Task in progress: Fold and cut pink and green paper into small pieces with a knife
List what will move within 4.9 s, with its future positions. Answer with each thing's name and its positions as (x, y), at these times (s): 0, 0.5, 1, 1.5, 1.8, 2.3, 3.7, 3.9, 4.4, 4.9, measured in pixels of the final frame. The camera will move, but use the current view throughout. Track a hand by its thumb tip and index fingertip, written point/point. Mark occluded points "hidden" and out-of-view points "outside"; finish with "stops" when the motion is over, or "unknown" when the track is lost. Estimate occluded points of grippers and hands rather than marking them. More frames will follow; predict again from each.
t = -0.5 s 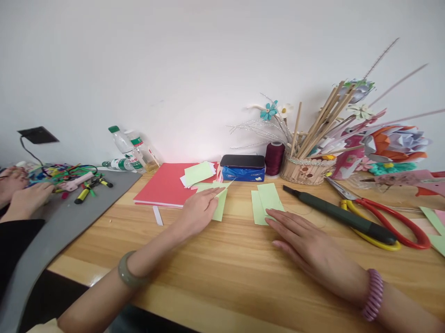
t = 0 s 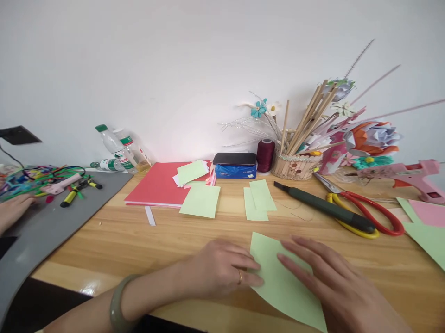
light green square paper sheet: (285, 279) (278, 256) (277, 256) (266, 219) (265, 216) (266, 215) (266, 214) (266, 214) (267, 220) (263, 242)
left hand: (258, 284)/(262, 285) (257, 252)/(255, 261) (261, 255)/(258, 237) (257, 221)/(252, 222) (258, 219)/(250, 216) (254, 213)/(244, 218) (250, 212)/(242, 214) (250, 212)/(243, 214) (250, 220)/(244, 222) (241, 242)/(240, 248)
right hand: (315, 280)/(281, 258) (297, 267)/(310, 283) (296, 260)/(289, 240) (278, 215)/(277, 221) (278, 212)/(273, 216) (279, 210)/(277, 215) (278, 211)/(282, 219) (279, 208)/(281, 219) (280, 214)/(279, 223) (276, 232)/(278, 238)

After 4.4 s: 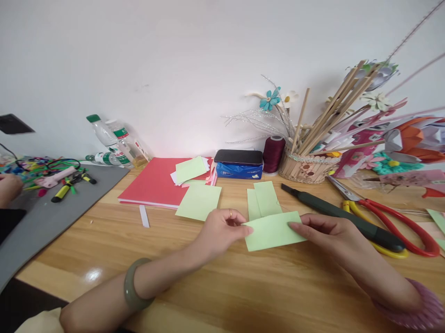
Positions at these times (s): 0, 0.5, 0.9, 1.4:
light green square paper sheet: (274, 231) (267, 254) stops
left hand: (254, 230)/(247, 232) (242, 253)/(241, 261) (244, 254)/(262, 255) (246, 252)/(265, 250)
right hand: (289, 225)/(287, 234) (283, 244)/(284, 250) (284, 244)/(277, 234) (283, 241)/(273, 230)

